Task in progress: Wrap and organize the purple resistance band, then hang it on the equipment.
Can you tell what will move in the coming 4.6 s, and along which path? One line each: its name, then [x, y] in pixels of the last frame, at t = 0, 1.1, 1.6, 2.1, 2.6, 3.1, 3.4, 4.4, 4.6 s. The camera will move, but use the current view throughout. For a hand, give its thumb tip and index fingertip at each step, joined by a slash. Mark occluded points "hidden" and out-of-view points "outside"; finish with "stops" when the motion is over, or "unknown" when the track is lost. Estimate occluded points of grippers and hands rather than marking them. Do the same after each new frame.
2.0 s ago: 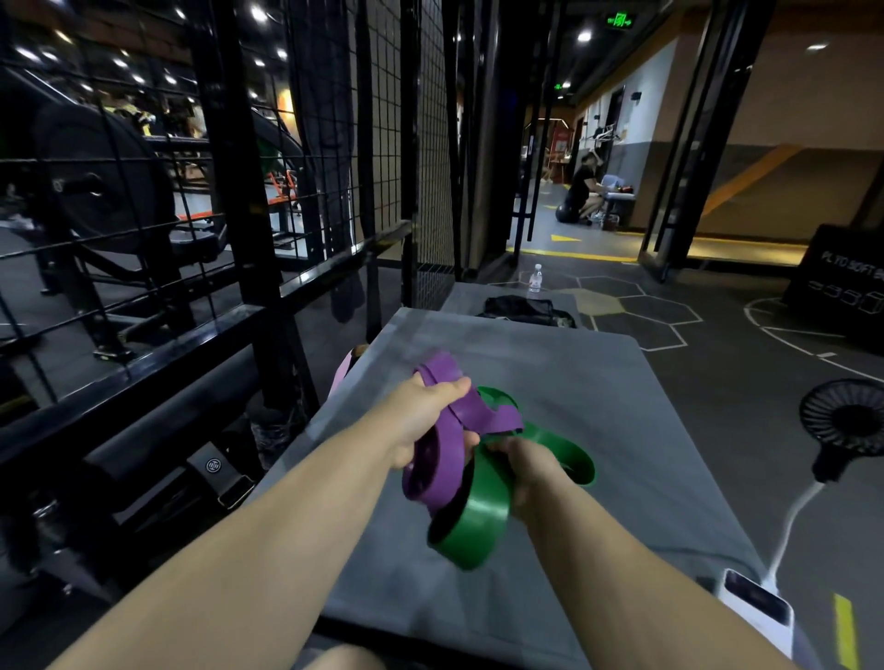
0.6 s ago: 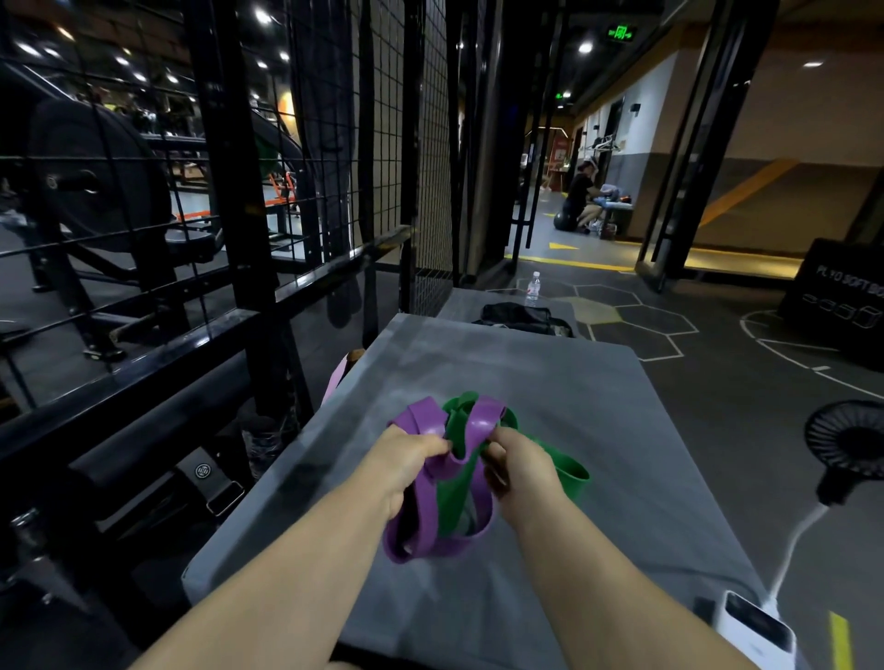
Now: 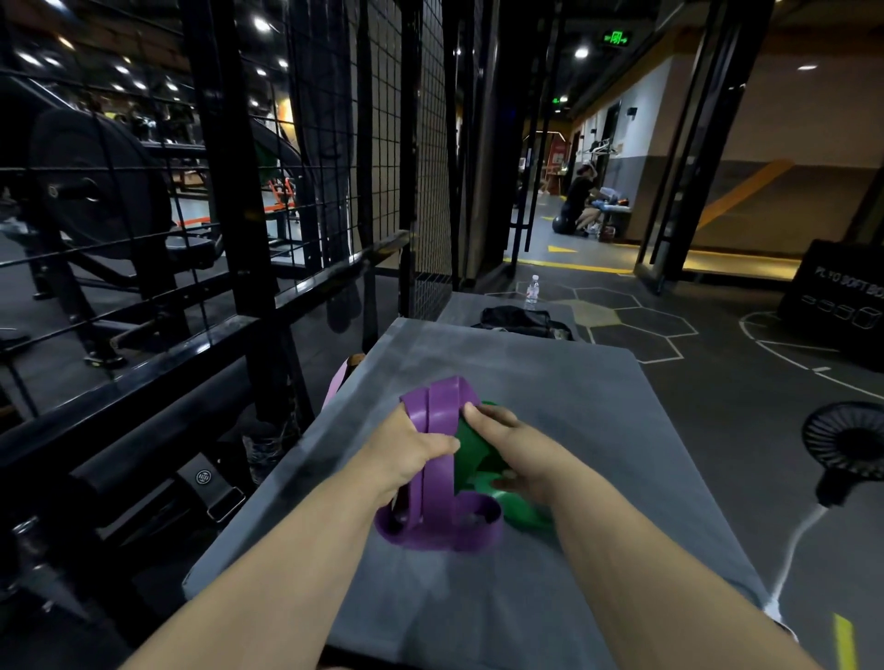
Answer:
purple resistance band: [437, 467] [429, 451] [477, 494] outside outside outside outside outside outside
green resistance band: [486, 463] [539, 539] stops
left hand: [455, 443]/[460, 419] [458, 345]/[425, 370] [455, 333]/[468, 364] outside outside outside outside outside/[479, 652] outside
right hand: [456, 407]/[464, 411] [458, 397]/[440, 432] [462, 449]/[454, 419] outside outside outside outside/[585, 622] outside/[626, 585] [612, 656]/[592, 603]

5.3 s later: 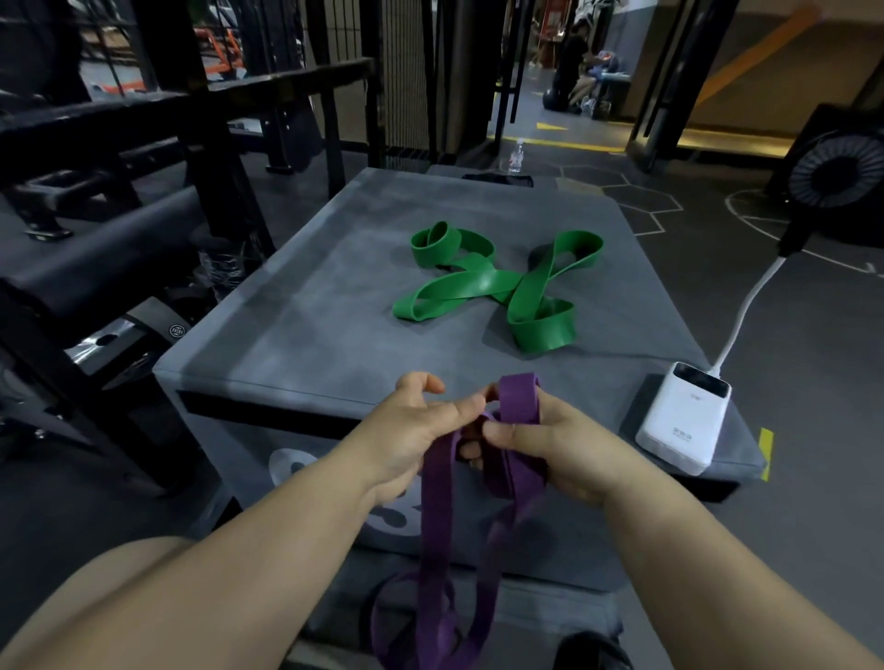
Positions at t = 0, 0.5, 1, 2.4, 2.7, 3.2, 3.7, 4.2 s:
purple resistance band: [504, 490] [494, 488] [519, 476] [536, 493] [525, 491] [527, 492] [490, 507] [448, 540]
left hand: [488, 395]/[453, 387] [514, 457]/[471, 419] [502, 442]/[520, 442] [460, 459]/[467, 474] [496, 520]/[504, 526] [446, 460]/[451, 468] [494, 458]/[510, 445] [504, 476]/[488, 398]
right hand: [477, 435]/[468, 418] [519, 384]/[507, 384] [547, 361]/[535, 371] [577, 372]/[550, 371] [547, 371]/[527, 360] [551, 364]/[530, 359] [492, 388]/[432, 412] [477, 403]/[467, 470]

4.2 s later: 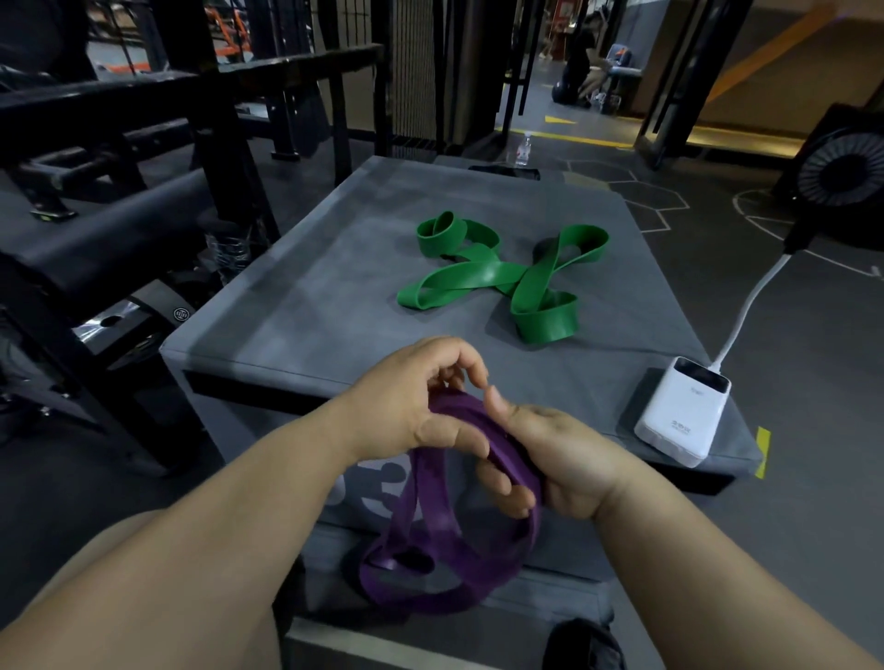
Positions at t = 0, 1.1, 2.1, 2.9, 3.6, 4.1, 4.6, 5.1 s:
purple resistance band: [449, 518] [461, 502] [555, 435] [548, 410] [513, 428] [519, 432] [547, 440] [538, 470]
left hand: [505, 458]/[492, 383] [467, 329]/[477, 383] [500, 468]/[491, 439] [503, 434]/[504, 407] [496, 421]/[486, 396] [516, 404]/[515, 415] [489, 385]/[465, 356] [466, 360]/[464, 374]
right hand: [480, 386]/[469, 452] [523, 376]/[498, 407] [620, 300]/[608, 289] [568, 336]/[580, 291] [526, 350]/[509, 341] [527, 341]/[528, 379] [552, 326]/[531, 383] [496, 391]/[491, 403]

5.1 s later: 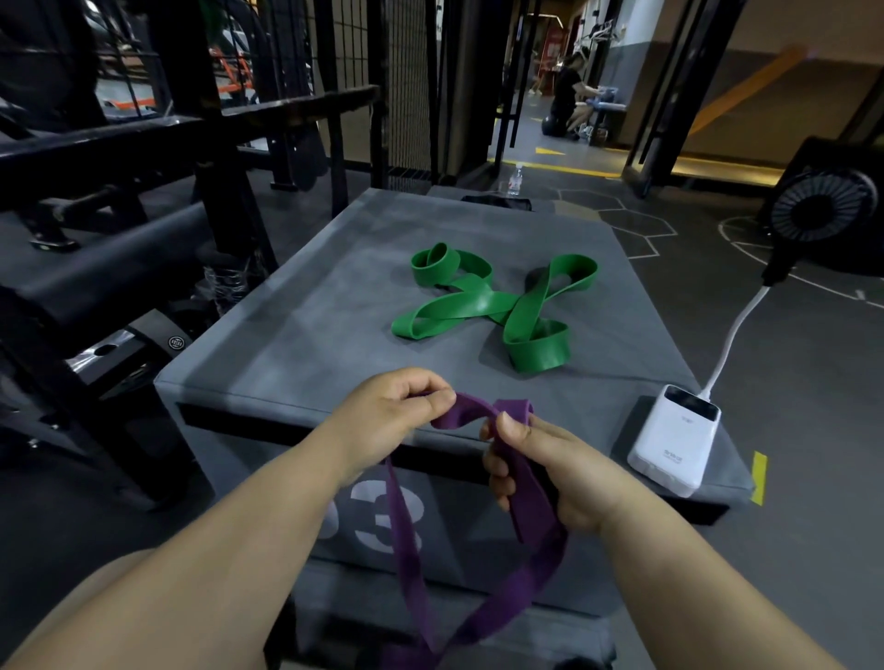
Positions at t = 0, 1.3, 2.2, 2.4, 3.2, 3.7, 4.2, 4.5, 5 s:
purple resistance band: [530, 504] [482, 518] [527, 475] [535, 467] [552, 446] [568, 427] [568, 432] [522, 446] [507, 459]
left hand: [458, 393]/[456, 407] [481, 392]/[475, 397] [494, 424]/[503, 457] [495, 425]/[487, 450] [505, 507]/[504, 505] [473, 494]/[466, 467] [493, 467]/[498, 424] [519, 468]/[481, 427] [502, 456]/[472, 423]
right hand: [487, 426]/[484, 436] [520, 437]/[475, 459] [558, 363]/[525, 322] [581, 356]/[566, 303] [605, 341]/[585, 305] [647, 323]/[631, 295] [604, 338]/[614, 305] [516, 369]/[552, 331] [486, 402]/[504, 361]

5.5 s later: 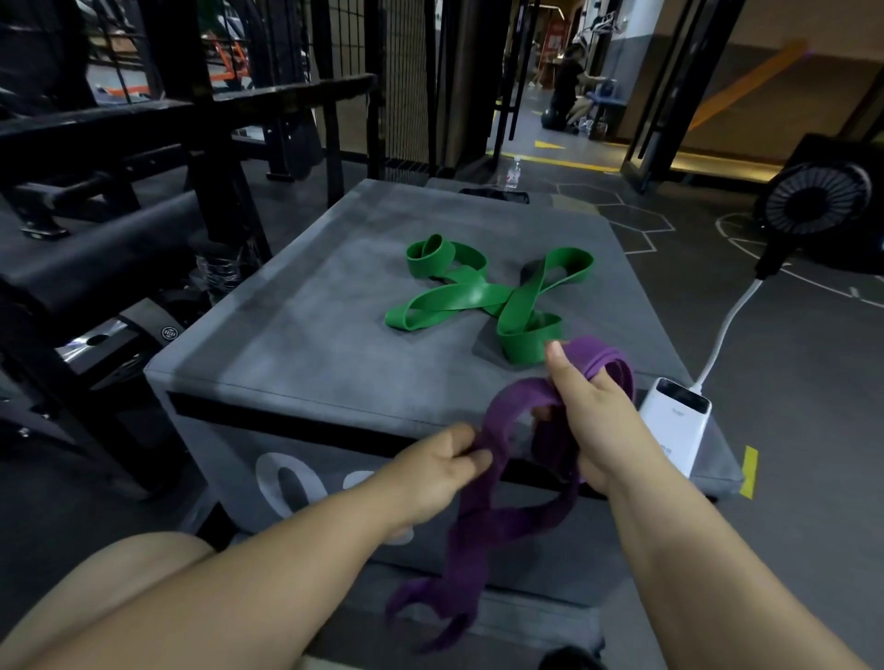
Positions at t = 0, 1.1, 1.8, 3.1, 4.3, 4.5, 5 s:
purple resistance band: [532, 442] [481, 491] [456, 499] [492, 495] [540, 449] [552, 438] [570, 417]
left hand: [496, 450]/[501, 445] [443, 368]/[455, 386] [474, 375]/[435, 410] [495, 462]/[496, 417] [503, 448]/[505, 437] [480, 484]/[496, 455] [456, 429]/[466, 441]
right hand: [542, 342]/[531, 353] [460, 462]/[457, 459] [500, 478]/[472, 474] [514, 452]/[506, 440] [613, 370]/[586, 370] [624, 365]/[602, 365] [665, 342]/[646, 348]

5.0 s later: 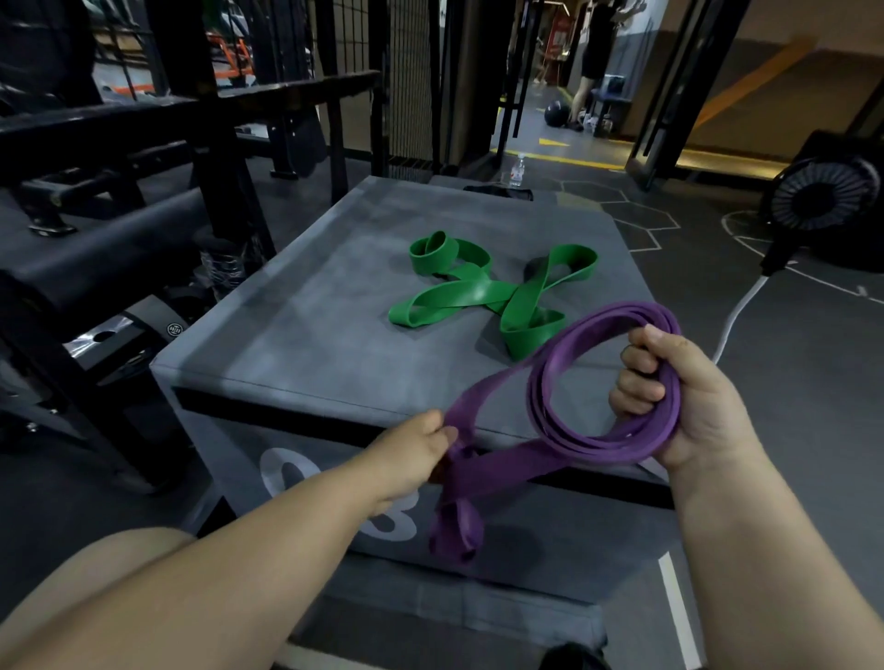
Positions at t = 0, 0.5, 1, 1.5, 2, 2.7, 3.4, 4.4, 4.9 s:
purple resistance band: [573, 412] [593, 412] [604, 422] [602, 410] [613, 404] [623, 401] [591, 417] [519, 447] [488, 455]
left hand: [459, 425]/[468, 436] [487, 427]/[476, 454] [478, 496]/[495, 500] [443, 408]/[425, 404] [432, 401]/[434, 405] [474, 433]/[464, 404] [478, 446]/[469, 419] [496, 476]/[487, 425] [478, 411]/[453, 394]
right hand: [669, 336]/[650, 343] [683, 320]/[676, 337] [692, 318]/[695, 334] [683, 324]/[686, 339] [726, 315]/[718, 332] [757, 309]/[729, 329] [681, 308]/[663, 329] [508, 387]/[529, 369] [484, 420]/[488, 389]

